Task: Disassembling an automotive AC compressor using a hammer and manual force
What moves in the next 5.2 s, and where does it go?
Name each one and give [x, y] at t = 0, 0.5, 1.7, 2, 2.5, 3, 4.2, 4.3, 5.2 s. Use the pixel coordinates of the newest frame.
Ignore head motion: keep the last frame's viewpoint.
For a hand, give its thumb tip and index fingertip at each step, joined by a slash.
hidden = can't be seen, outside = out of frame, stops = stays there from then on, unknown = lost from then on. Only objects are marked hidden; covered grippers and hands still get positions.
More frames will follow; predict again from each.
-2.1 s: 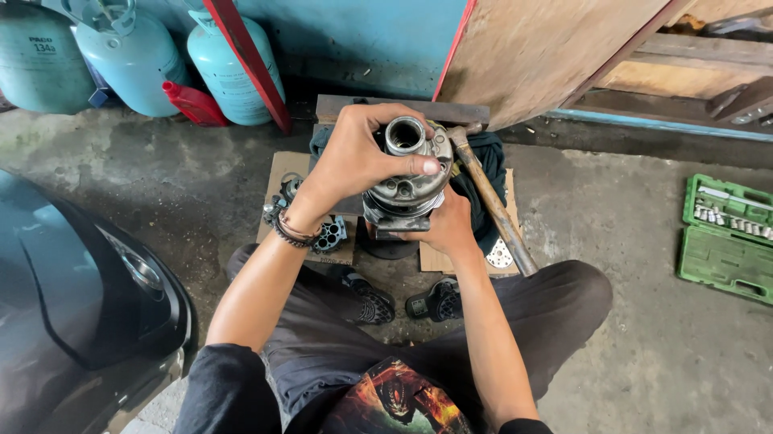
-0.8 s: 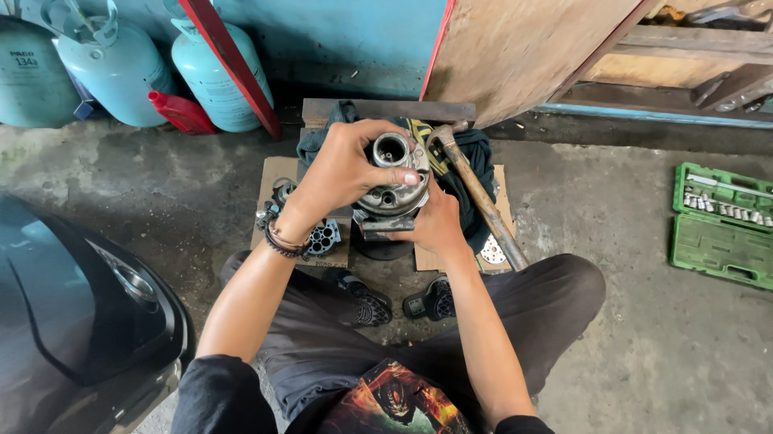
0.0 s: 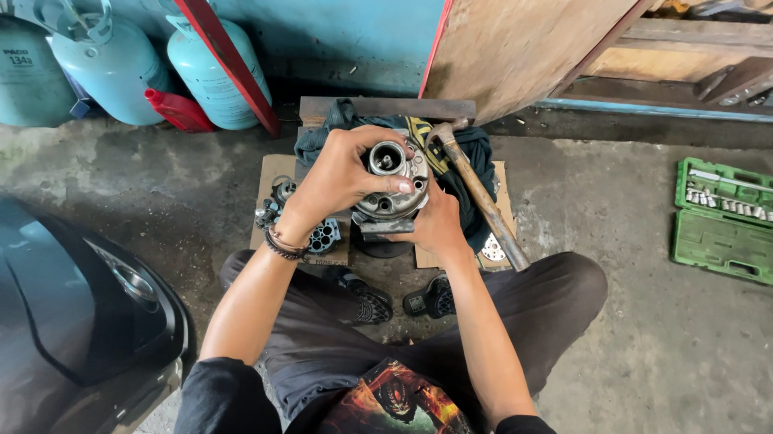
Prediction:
metal AC compressor: [388, 189] [389, 188] [388, 185] [388, 185] [391, 174] [393, 173] [388, 168] [388, 169] [391, 175]
claw hammer with wooden handle: [478, 192] [478, 192] [478, 192] [478, 192] [478, 192] [478, 192] [478, 207] [477, 206] [502, 208]
left hand: [414, 191]/[406, 153] [416, 184]/[405, 155] [408, 186]/[401, 161] [411, 191]/[402, 159] [356, 174]/[361, 128] [347, 165]/[361, 132] [400, 202]/[361, 137] [397, 201]/[360, 136] [432, 186]/[417, 117]
right hand: [380, 233]/[415, 159] [379, 234]/[416, 160] [377, 224]/[415, 145] [383, 221]/[417, 142] [380, 229]/[415, 154] [377, 230]/[425, 149] [484, 239]/[495, 211] [483, 235]/[493, 212] [509, 236]/[519, 214]

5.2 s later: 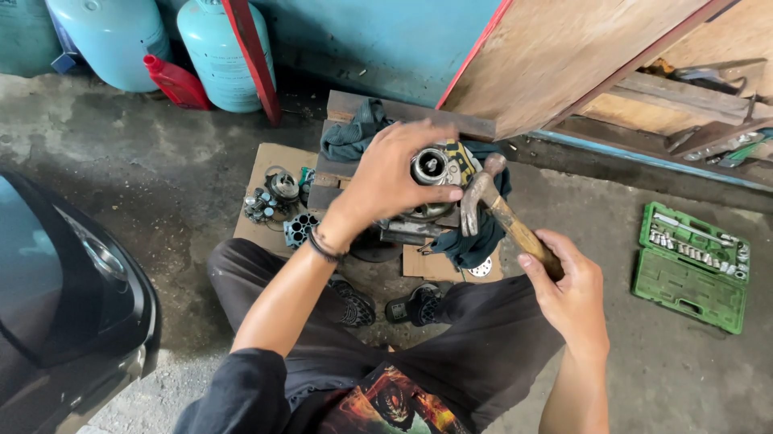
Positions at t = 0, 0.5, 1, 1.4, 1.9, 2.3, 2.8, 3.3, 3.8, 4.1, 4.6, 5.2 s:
metal AC compressor: [423, 184] [423, 191] [412, 193] [415, 191] [408, 190] [403, 181] [405, 186] [400, 176] [404, 179] [404, 174] stops
claw hammer with wooden handle: [516, 230] [510, 228] [502, 230] [504, 227] [507, 226] [461, 261] [487, 166] [448, 207] [439, 187] [432, 186] [437, 188] [464, 218]
left hand: [463, 201]/[457, 132] [452, 207]/[454, 166] [413, 221]/[430, 142] [422, 217]/[415, 159] [388, 205]/[416, 150] [323, 170]/[399, 130] [399, 218]/[396, 135] [406, 210]/[392, 130] stops
right hand: [520, 258]/[531, 238] [517, 252]/[521, 233] [511, 254]/[518, 233] [513, 251]/[522, 229] [513, 251]/[524, 229] [465, 281]/[472, 250] [483, 175]/[489, 139] [463, 223]/[449, 234] [450, 192]/[454, 213] [447, 196]/[451, 214] [455, 198]/[459, 219] [485, 238]/[486, 251]

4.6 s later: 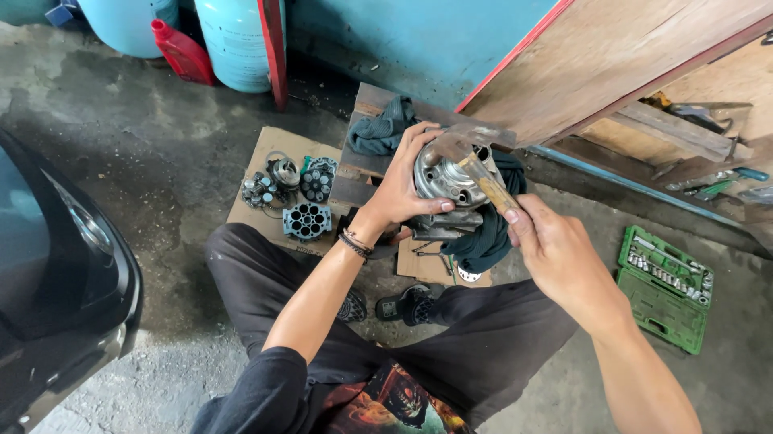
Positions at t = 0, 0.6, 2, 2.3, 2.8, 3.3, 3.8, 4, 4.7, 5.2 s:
metal AC compressor: [451, 178] [454, 177] [454, 179] [452, 179] [453, 183] [455, 183] [447, 184] [454, 181] [436, 186] [430, 188]
claw hammer with wooden handle: [498, 197] [519, 228] [526, 178] [536, 173] [504, 182] [506, 187] [520, 205] stops
left hand: [455, 213]/[444, 135] [454, 213]/[448, 137] [452, 219]/[447, 139] [450, 219]/[446, 140] [450, 226]/[448, 138] [446, 226]/[448, 138] [447, 224]/[450, 140] [467, 219]/[468, 130] [475, 184]/[466, 156] [470, 189]/[461, 162]
right hand: [514, 209]/[510, 229] [536, 249]/[533, 261] [539, 195]/[537, 213] [546, 191]/[535, 200] [504, 192]/[507, 189] [483, 222]/[494, 179] [430, 249]/[472, 176] [408, 226]/[468, 176] [404, 235]/[452, 195] [396, 235]/[437, 203]

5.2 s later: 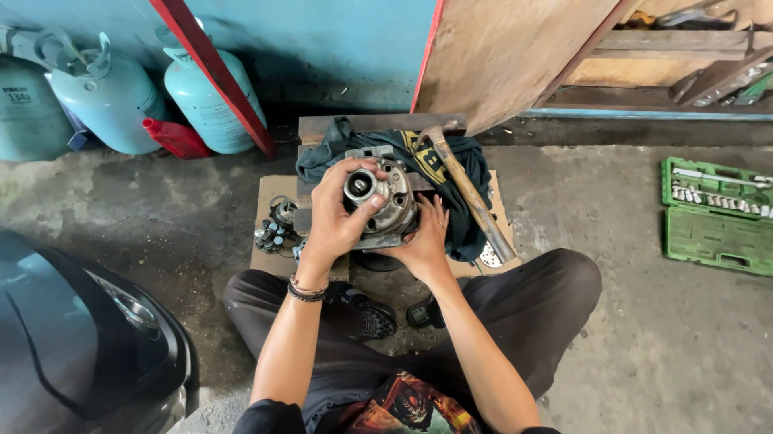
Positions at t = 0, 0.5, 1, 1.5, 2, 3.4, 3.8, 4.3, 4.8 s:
metal AC compressor: [378, 200] [354, 199] [350, 200] [410, 195] [441, 175] [413, 140] [407, 138] stops
left hand: [386, 197]/[375, 172] [307, 201]/[310, 180] [324, 197]/[308, 189] [369, 210]/[351, 181] [402, 220]/[397, 183] [397, 189]/[395, 159] [398, 192]/[394, 158] [404, 206]/[378, 136] [416, 193]/[390, 139]
right hand: [374, 250]/[411, 207] [370, 240]/[396, 201] [369, 227]/[393, 194] [406, 230]/[451, 184] [434, 216]/[483, 158] [410, 186]/[416, 126] [399, 180]/[398, 120] [394, 176]/[392, 123] [418, 118]/[435, 77]

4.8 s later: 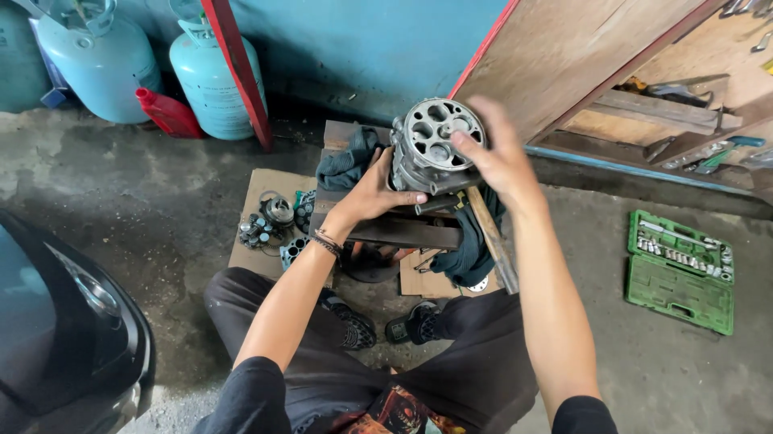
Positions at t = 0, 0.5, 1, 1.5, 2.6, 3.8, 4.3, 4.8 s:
claw hammer with wooden handle: [484, 219] hidden hidden hidden hidden [501, 198] [493, 171] [516, 173]
left hand: [435, 204]/[411, 150] [415, 206]/[415, 156] [417, 196]/[403, 124] [415, 145]/[419, 111] [386, 138]/[397, 113] [448, 169]/[429, 124] [441, 168]/[421, 124] [439, 172]/[418, 127]
right hand: [454, 134]/[472, 100] [456, 145]/[467, 126] [454, 145]/[475, 127] [464, 148]/[473, 128] [465, 160]/[472, 129] [501, 213]/[504, 213] [496, 188]/[506, 176] [515, 190]/[524, 182]

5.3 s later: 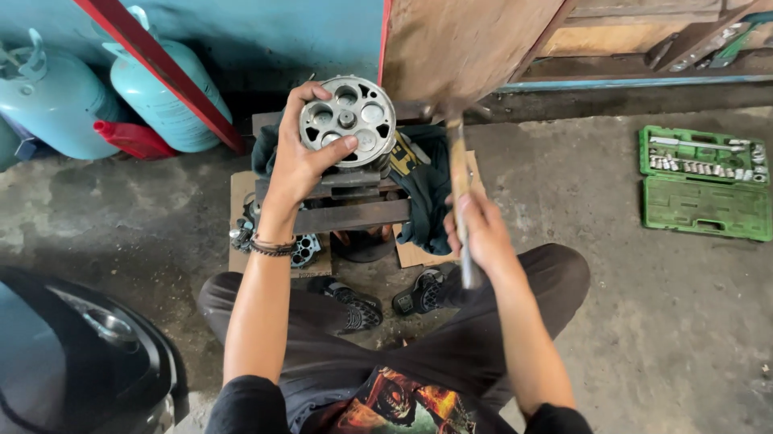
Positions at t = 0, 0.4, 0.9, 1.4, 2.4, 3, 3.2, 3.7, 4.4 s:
claw hammer with wooden handle: [459, 187] [459, 246] [388, 199] [382, 174] [412, 214] [495, 154] [484, 182] [486, 198] [392, 211]
dark cloth with yellow print: [425, 190] [425, 190] [425, 190] [425, 190] [425, 190] [425, 190] [425, 190] [408, 213] [375, 189]
left hand: [361, 143]/[328, 102] [357, 136]/[329, 91] [361, 127]/[333, 87] [366, 130]/[338, 87] stops
right hand: [466, 196]/[449, 202] [470, 275]/[469, 274] [401, 211]/[399, 185] [385, 188]/[388, 159] [427, 216]/[430, 195] [498, 174]/[497, 173] [461, 202]/[468, 202] [442, 228]/[450, 230] [353, 205]/[363, 202]

